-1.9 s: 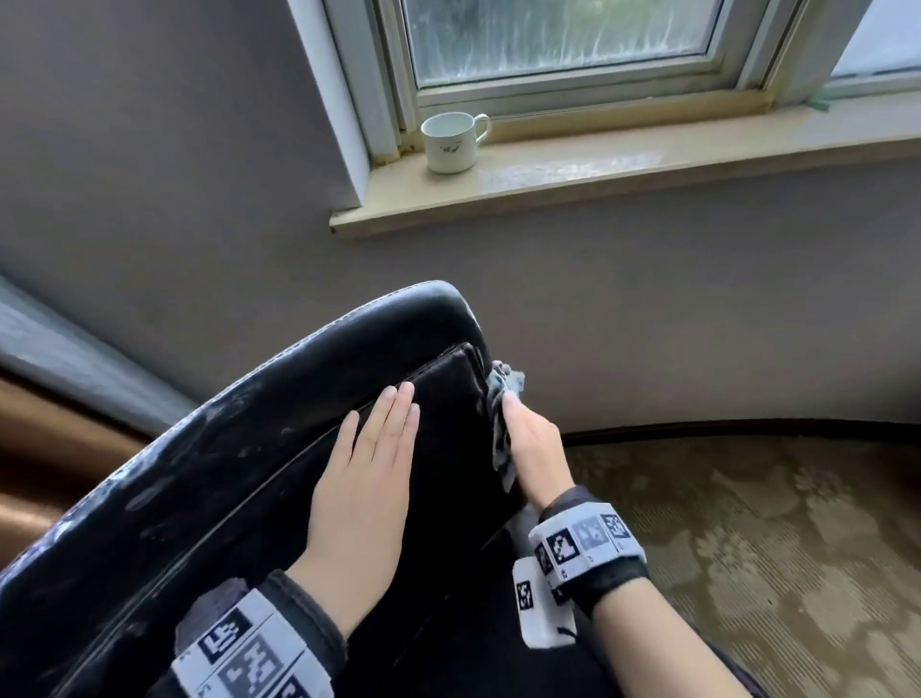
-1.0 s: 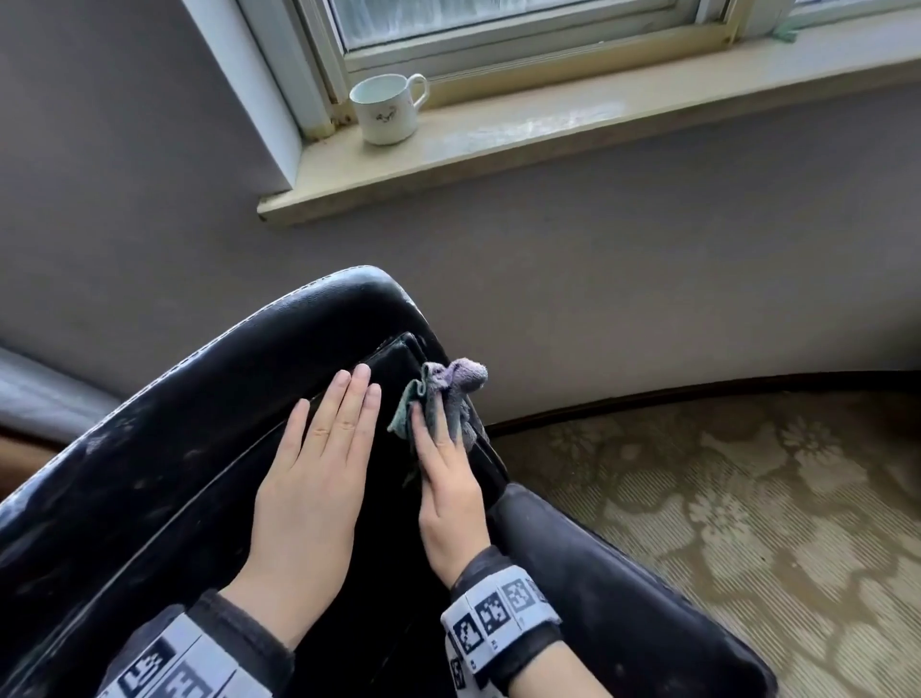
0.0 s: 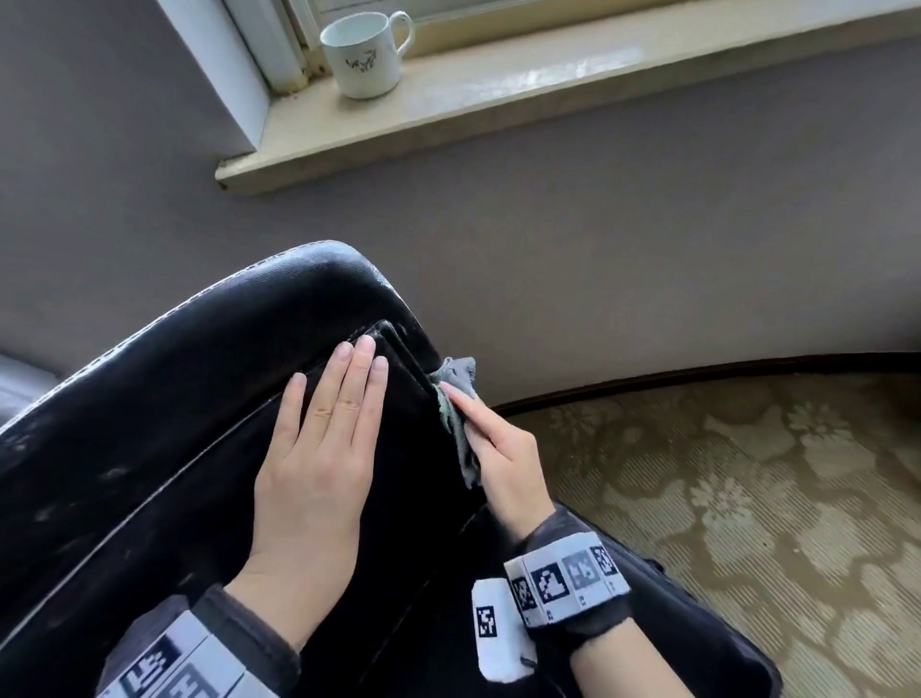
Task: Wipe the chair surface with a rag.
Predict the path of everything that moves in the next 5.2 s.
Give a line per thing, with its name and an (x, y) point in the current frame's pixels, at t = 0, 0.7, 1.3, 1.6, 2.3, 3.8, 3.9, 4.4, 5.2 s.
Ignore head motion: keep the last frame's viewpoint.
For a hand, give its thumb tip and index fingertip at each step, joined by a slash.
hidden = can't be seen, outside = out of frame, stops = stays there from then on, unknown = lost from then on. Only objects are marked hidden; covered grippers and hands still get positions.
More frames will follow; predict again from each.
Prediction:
gray and purple rag: (456, 391) (487, 427) (493, 436) (495, 437) (452, 391) outside outside outside outside
black leather swivel chair: (266, 518) (277, 508) (280, 510) (287, 501) (289, 529) outside outside outside outside
left hand: (324, 468)/(362, 365) (331, 456)/(369, 355) (331, 457)/(371, 354) (334, 456)/(371, 353) (346, 422)/(377, 348) outside outside outside outside
right hand: (462, 424)/(441, 388) (495, 443)/(486, 413) (497, 441)/(486, 404) (499, 450)/(487, 430) (459, 424)/(440, 381) outside outside outside outside

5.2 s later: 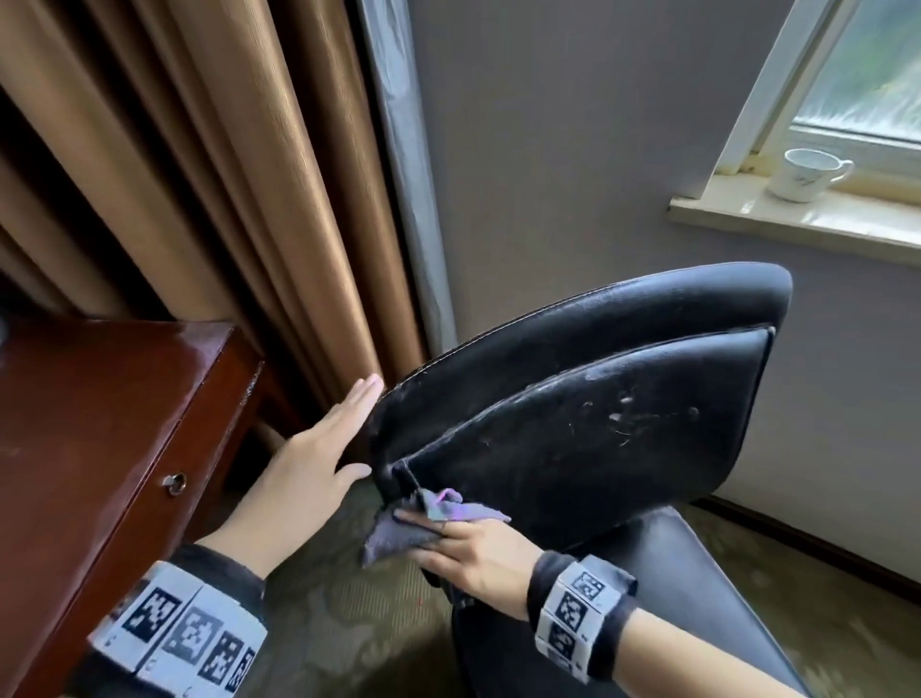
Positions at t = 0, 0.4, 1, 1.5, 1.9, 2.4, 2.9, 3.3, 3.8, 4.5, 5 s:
gray and purple rag: (424, 521) (438, 533) (669, 334) (624, 476) (621, 463) (651, 458) (552, 436) (497, 542) outside outside hidden
black leather swivel chair: (576, 461) (575, 461) (574, 457) (562, 462) (560, 459) (549, 462) (526, 525) (481, 564) (484, 617) outside outside
left hand: (371, 465)/(386, 374) (367, 484)/(383, 388) (464, 502)/(512, 432) (485, 491)/(515, 438) (484, 498)/(517, 439) (441, 514)/(509, 440) (388, 553)/(458, 501) (372, 519)/(415, 479) (333, 582)/(391, 533) unknown
right hand: (426, 554)/(401, 536) (435, 564)/(425, 565) (660, 419)/(644, 333) (599, 482)/(626, 438) (583, 486)/(624, 432) (616, 470)/(650, 430) (522, 484)/(557, 417) (437, 555)/(452, 501) outside/(454, 666) outside unknown

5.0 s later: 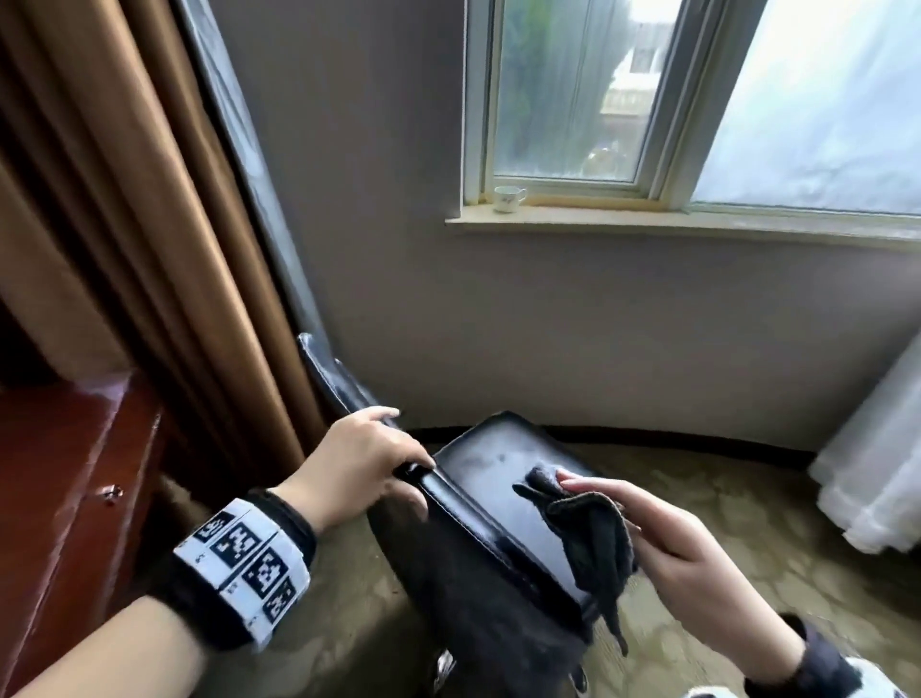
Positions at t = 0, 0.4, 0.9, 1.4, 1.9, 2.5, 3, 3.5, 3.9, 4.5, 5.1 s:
gray and purple rag: (587, 535) (675, 540) (813, 478) (776, 475) (816, 465) (802, 483) (645, 580) (631, 570) (629, 573) (729, 559) (738, 536)
black leather swivel chair: (475, 554) (500, 579) (600, 600) (690, 605) (696, 657) (664, 630) (666, 609) (655, 610) (667, 645) (697, 663) (708, 659)
left hand: (441, 514)/(435, 479) (574, 587)/(517, 546) (762, 612)/(715, 567) (601, 660)/(572, 518) (657, 624)/(610, 533) (640, 580)/(640, 516) (641, 557)/(639, 497) (629, 584)/(663, 548) (620, 602)/(625, 628) (676, 589)/(748, 592) (691, 587)/(786, 591)
right hand: (597, 520)/(566, 494) (700, 600)/(655, 566) (818, 534)/(786, 501) (800, 541)/(780, 491) (799, 507)/(794, 472) (757, 503)/(773, 482) (657, 602)/(619, 587) (633, 584)/(622, 587) (620, 595)/(618, 594) (687, 581)/(708, 567) (689, 558)/(717, 546)

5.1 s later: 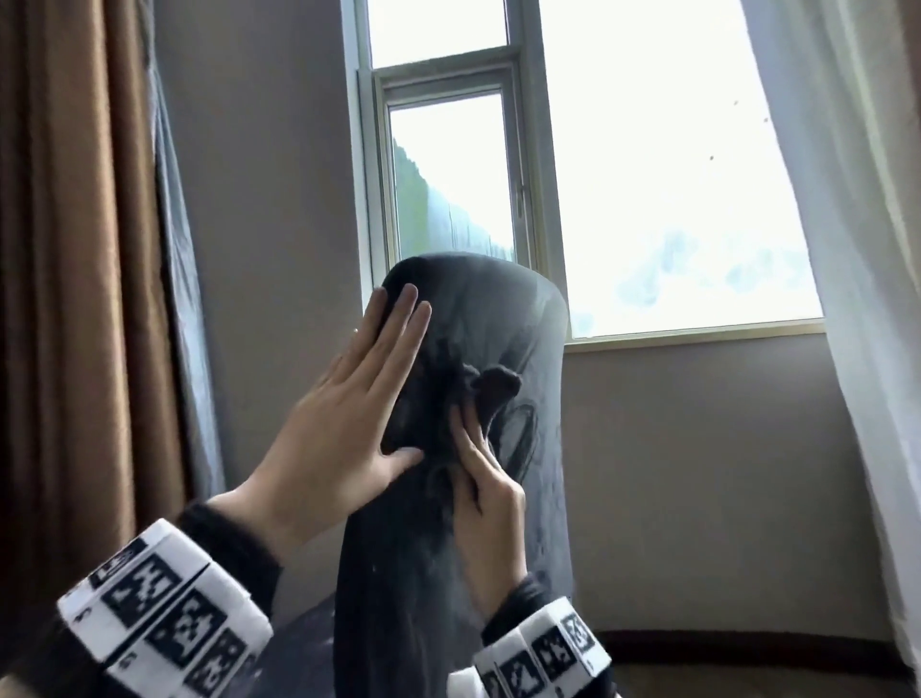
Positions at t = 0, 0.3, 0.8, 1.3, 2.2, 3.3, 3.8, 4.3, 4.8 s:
gray and purple rag: (479, 391) (452, 288) (470, 287) (507, 279) (454, 372) (346, 500) (341, 676) (374, 650) (394, 571)
black leather swivel chair: (446, 561) (441, 559) (436, 531) (445, 546) (426, 552) (408, 575) (404, 572) (405, 555) (408, 548)
left hand: (421, 456)/(423, 306) (409, 455)/(429, 306) (412, 454)/(419, 310) (404, 450)/(410, 318) (376, 465)/(384, 363) (276, 488)/(329, 378) (273, 500)/(339, 415) (286, 641)/(344, 548) outside/(329, 568)
right hand: (448, 459)/(452, 402) (414, 367)/(420, 307) (452, 356)/(454, 296) (475, 345)/(478, 285) (430, 462)/(415, 394) (353, 594)/(306, 534) outside/(294, 697) outside/(342, 671) (395, 666)/(358, 606)

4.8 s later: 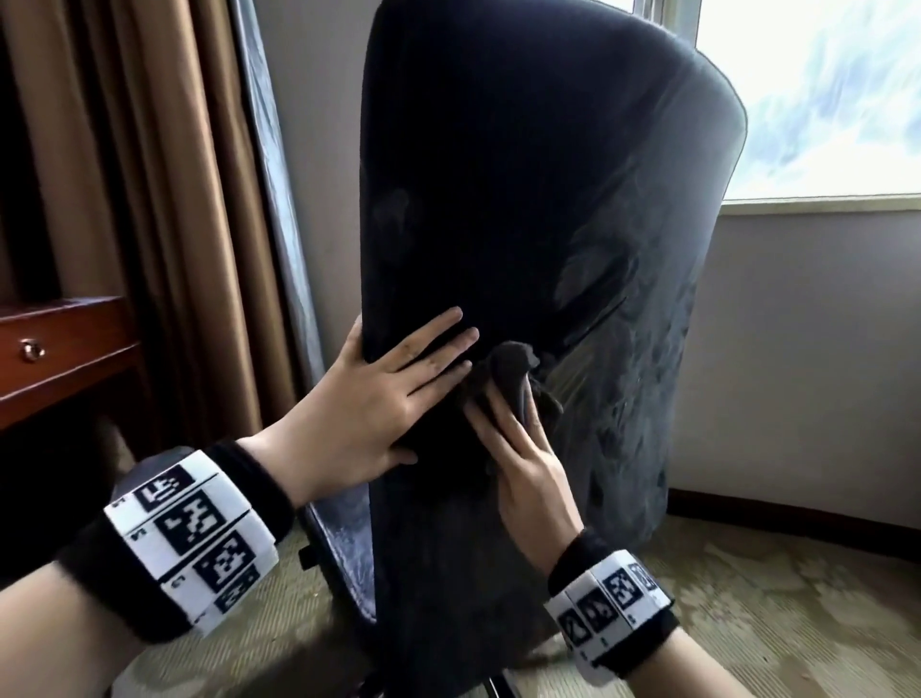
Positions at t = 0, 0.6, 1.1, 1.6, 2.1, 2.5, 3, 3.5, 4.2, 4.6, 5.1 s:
gray and purple rag: (507, 374) (433, 554) (399, 607) (383, 632) (417, 557) (427, 619) (456, 505) (484, 445) (464, 515) (494, 439) (483, 385)
black leather swivel chair: (525, 353) (532, 356) (525, 352) (521, 357) (522, 351) (512, 354) (506, 354) (508, 361) (496, 356) (491, 357) (499, 354)
left hand: (400, 467)/(452, 360) (363, 497)/(438, 396) (348, 494)/(427, 392) (352, 475)/(424, 408) (349, 481)/(422, 407) (347, 488)/(420, 409) (385, 508)/(428, 407) (428, 504)/(466, 402) (415, 506)/(450, 373) (406, 492)/(453, 399) (430, 398)/(436, 268)
right hand: (504, 448)/(474, 396) (445, 614)/(404, 575) (439, 649)/(394, 645) (416, 661)/(383, 673) (445, 593)/(409, 603) (463, 645)/(437, 651) (482, 534)/(445, 535) (500, 485)/(462, 471) (497, 545)/(455, 539) (523, 497)/(469, 457) (535, 419)/(477, 404)

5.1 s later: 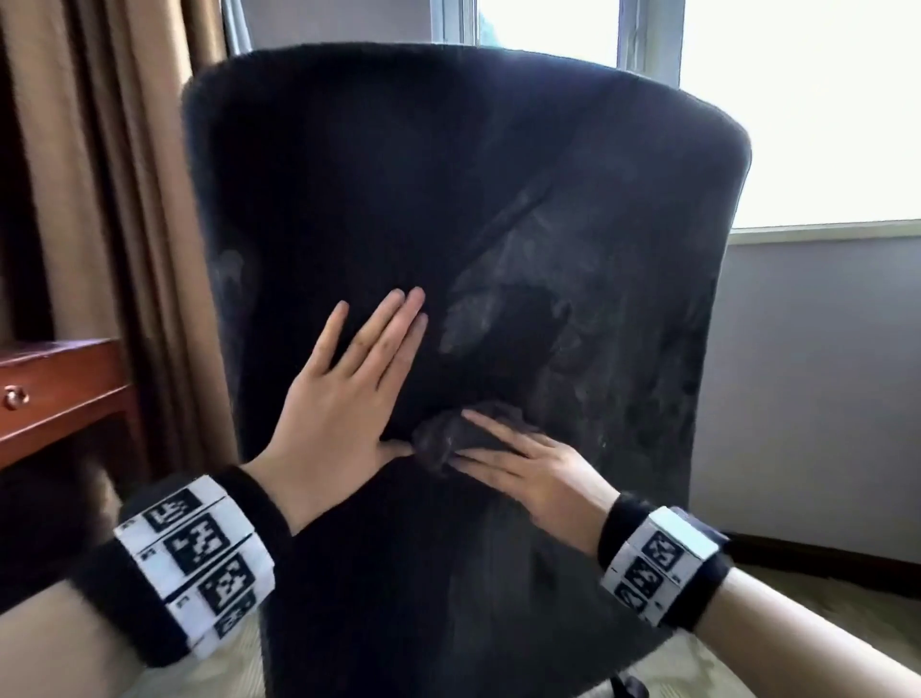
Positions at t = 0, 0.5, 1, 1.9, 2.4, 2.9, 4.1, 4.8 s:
gray and purple rag: (460, 435) (526, 192) (501, 230) (642, 166) (678, 169) (535, 262) (526, 211) (668, 86)
black leather swivel chair: (475, 403) (454, 407) (450, 410) (448, 362) (442, 338) (448, 345) (428, 408) (413, 395)
left hand: (403, 449)/(405, 315) (392, 437)/(384, 299) (392, 415)/(379, 282) (486, 345)/(495, 200) (505, 350)/(506, 210) (497, 350)/(492, 195) (296, 417)/(266, 268) (429, 364)/(362, 224)
right hand: (516, 471)/(454, 455) (566, 279)/(511, 219) (542, 312)/(485, 259) (622, 236)/(649, 133) (645, 219)/(675, 133) (539, 324)/(509, 260) (583, 285)/(513, 239) (686, 201)/(629, 122)

